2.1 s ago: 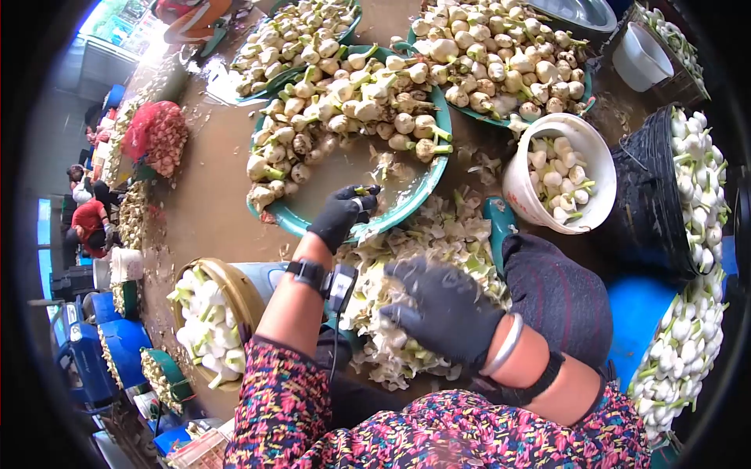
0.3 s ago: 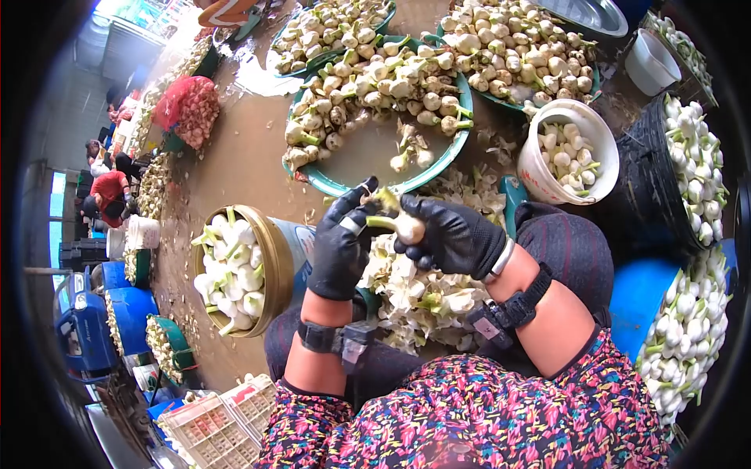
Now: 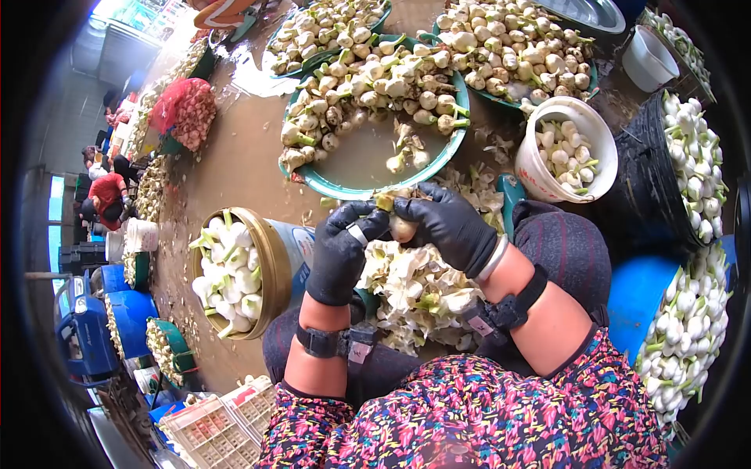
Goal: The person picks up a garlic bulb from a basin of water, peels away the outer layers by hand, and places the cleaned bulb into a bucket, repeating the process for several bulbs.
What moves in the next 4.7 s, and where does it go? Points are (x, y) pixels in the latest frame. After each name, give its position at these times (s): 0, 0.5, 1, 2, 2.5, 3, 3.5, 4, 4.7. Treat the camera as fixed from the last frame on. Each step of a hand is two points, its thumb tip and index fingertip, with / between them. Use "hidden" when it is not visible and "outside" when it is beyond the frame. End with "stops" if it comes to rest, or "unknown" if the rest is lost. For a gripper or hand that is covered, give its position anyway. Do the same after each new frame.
garlic bulb with short stem: (402, 225) (390, 201) (427, 144) hidden hidden hidden hidden hidden hidden
garlic bulb with long green stem: hidden hidden hidden (401, 164) (411, 192) (411, 192) (416, 191) (413, 196) (435, 207)
left hand: (380, 226)/(383, 213) (384, 213)/(383, 190) (402, 157)/(405, 131) (391, 170)/(400, 152) (388, 216)/(396, 201) (391, 220)/(404, 200) (393, 217)/(404, 204) (392, 214)/(402, 203) (384, 221)/(385, 212)
right hand: (399, 200)/(396, 211) (402, 228)/(413, 205) (424, 248)/(417, 229) (409, 213)/(420, 158) (407, 205)/(408, 174) (408, 200)/(409, 172) (406, 213)/(415, 170) (413, 193)/(411, 186) (456, 173)/(421, 192)

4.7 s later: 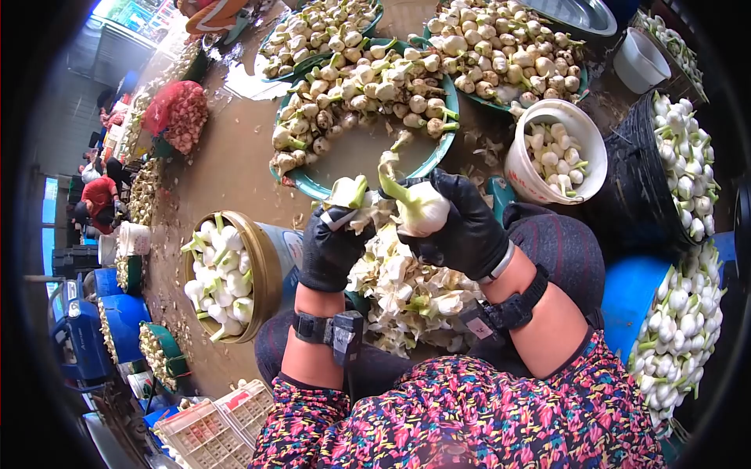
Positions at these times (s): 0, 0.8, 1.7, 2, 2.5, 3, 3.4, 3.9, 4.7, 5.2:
garlic bulb with long green stem: (422, 209) (388, 205) (379, 204) (367, 199) (378, 204) (382, 199) (384, 201) (211, 245) hidden hidden
left hand: (373, 223)/(374, 215) (370, 222)/(368, 200) (378, 231)/(372, 222) (363, 228)/(346, 214) (368, 234)/(361, 223) (381, 227)/(369, 212) (377, 228)/(368, 212) (199, 264)/(196, 246) (364, 175)/(385, 162) (381, 153)/(391, 151)
right hand: (443, 175)/(408, 194) (379, 234)/(388, 180) (396, 199)/(400, 197) (411, 228)/(408, 220) (412, 202)/(413, 204) (392, 206)/(399, 202) (413, 199)/(419, 199) (390, 257)/(388, 252) (424, 187)/(421, 170) (407, 194)/(423, 144)

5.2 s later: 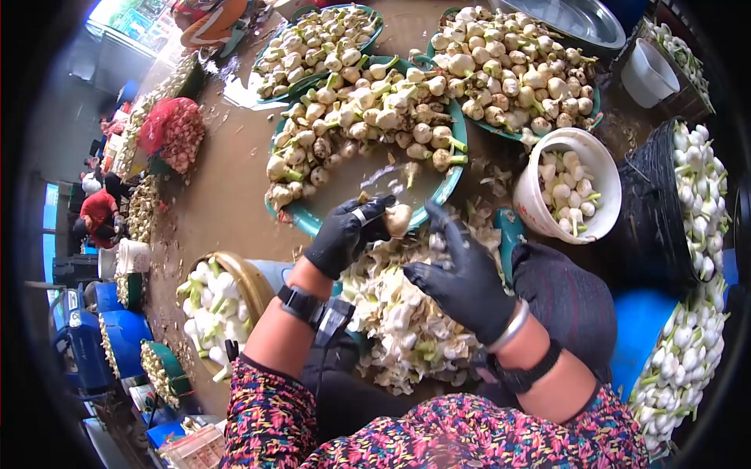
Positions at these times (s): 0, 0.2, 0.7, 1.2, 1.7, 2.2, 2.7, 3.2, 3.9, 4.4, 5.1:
garlic bulb with green stem: (397, 218) (395, 264) (393, 284) (407, 283) (389, 287) (335, 268) (309, 270) hidden hidden hidden hidden
small garlic bulb with green stem: (411, 170) (411, 170) (411, 170) (411, 170) (411, 170) (411, 170) (411, 170) (411, 170) (413, 178) (385, 279) (395, 279)
left hand: (383, 210)/(394, 203) (382, 282)/(383, 251) (370, 296)/(379, 283) (376, 302)/(381, 283) (363, 309)/(368, 277) (306, 287)/(320, 272) (283, 294)/(286, 273) (219, 283)/(218, 267) (399, 187)/(412, 176) (363, 292)/(366, 269) (382, 300)/(384, 273)
right hand: (414, 270)/(432, 206) (387, 292)/(398, 236) (396, 285)/(389, 259) (424, 261)/(406, 282) (395, 304)/(394, 260) (388, 336)/(387, 319) (396, 318)/(393, 308) (387, 323)/(390, 302) (441, 260)/(443, 217) (381, 306)/(385, 259) (393, 305)/(399, 262)

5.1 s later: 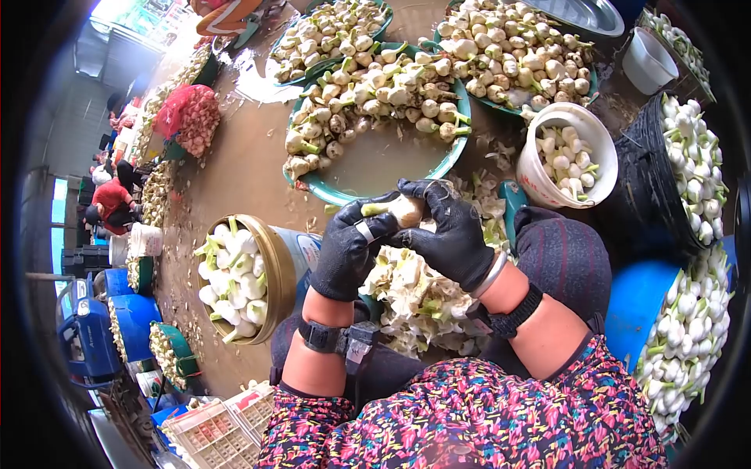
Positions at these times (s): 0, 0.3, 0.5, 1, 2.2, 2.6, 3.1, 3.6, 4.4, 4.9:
small garlic bulb with green stem: (405, 211) (408, 217) (408, 210) (403, 213) (397, 216) (373, 201) (405, 202) (400, 199) (483, 128) hidden
left hand: (393, 226)/(395, 204) (386, 229)/(390, 215) (389, 225)/(393, 198) (379, 224)/(388, 208) (374, 224)/(378, 203) (351, 214)/(356, 202) (410, 230)/(407, 221) (377, 212)/(375, 198) (451, 135)/(456, 110) (418, 92)/(409, 77)
right hand: (403, 230)/(408, 188) (418, 199)/(413, 205) (413, 192)/(404, 199) (417, 198)/(401, 207) (428, 192)/(424, 181) (399, 255)/(407, 244) (423, 207)/(427, 212) (444, 199)/(441, 199) (434, 225)/(448, 231) (596, 99)/(585, 100)

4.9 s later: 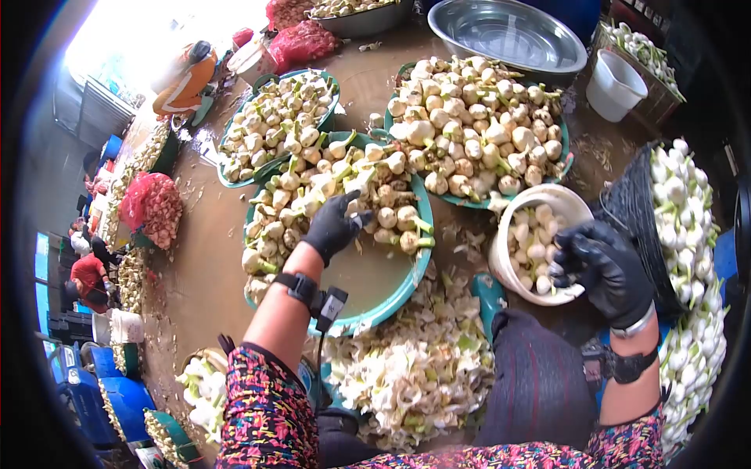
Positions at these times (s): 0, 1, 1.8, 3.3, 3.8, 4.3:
left hand: (369, 217)/(357, 194) (335, 197)/(334, 185) (313, 189)/(309, 177) (272, 233)/(260, 221) (314, 171)/(302, 151) (317, 192)/(320, 187)
right hand: (585, 238)/(571, 236) (594, 205)/(580, 198) (593, 207)/(580, 199) (587, 211)/(569, 200) (577, 199)/(564, 193) (584, 206)/(568, 197)

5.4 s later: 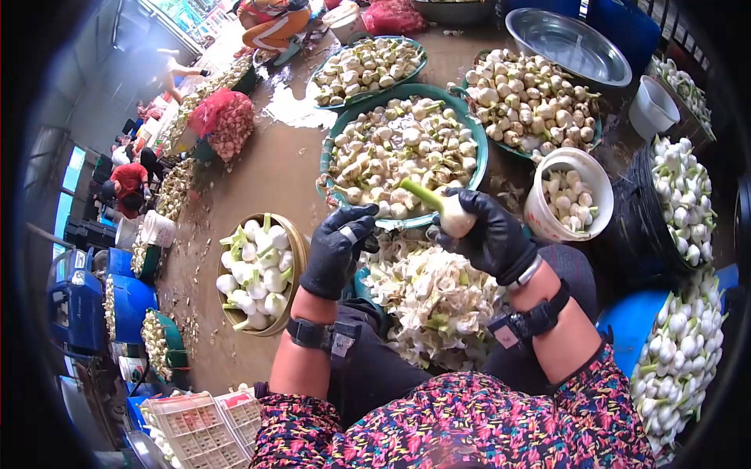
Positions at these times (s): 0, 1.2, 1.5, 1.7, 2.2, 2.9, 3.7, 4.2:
large garlic bulb with thick green stem: (455, 213) (425, 231) (424, 237) (430, 257) (429, 239) (426, 262) (405, 234) (414, 243)
left hand: (369, 230)/(376, 215) (404, 233)/(405, 223) (405, 233)/(410, 228) (403, 247)/(408, 242) (406, 240)/(407, 223) (397, 245)/(398, 222) (398, 246)/(392, 230) (408, 241)/(405, 230)
right hand: (464, 198)/(444, 193) (436, 222)/(421, 218) (440, 217)/(421, 220) (434, 228)/(412, 248) (440, 221)/(419, 219) (430, 237)/(408, 251) (423, 250)/(425, 223) (427, 255)/(427, 241)

